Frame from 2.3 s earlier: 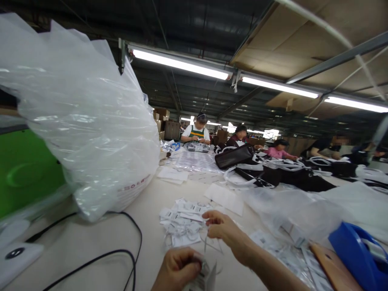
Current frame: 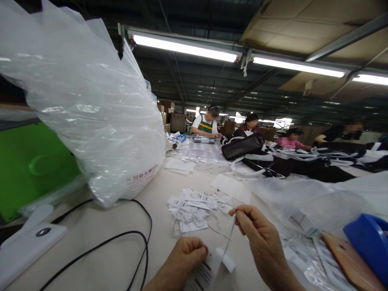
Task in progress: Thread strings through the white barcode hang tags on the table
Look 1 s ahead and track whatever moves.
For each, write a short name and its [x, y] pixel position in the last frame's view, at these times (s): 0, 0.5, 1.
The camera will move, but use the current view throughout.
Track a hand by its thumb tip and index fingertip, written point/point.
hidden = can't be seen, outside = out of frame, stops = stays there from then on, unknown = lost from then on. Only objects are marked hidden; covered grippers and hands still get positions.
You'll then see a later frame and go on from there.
white barcode hang tag with string: [204, 273] [206, 268] [209, 266]
left hand: [213, 248]/[210, 261] [214, 255]/[213, 257] [215, 258]/[209, 259]
right hand: [237, 210]/[232, 215] [240, 195]/[234, 201] [235, 193]/[231, 200]

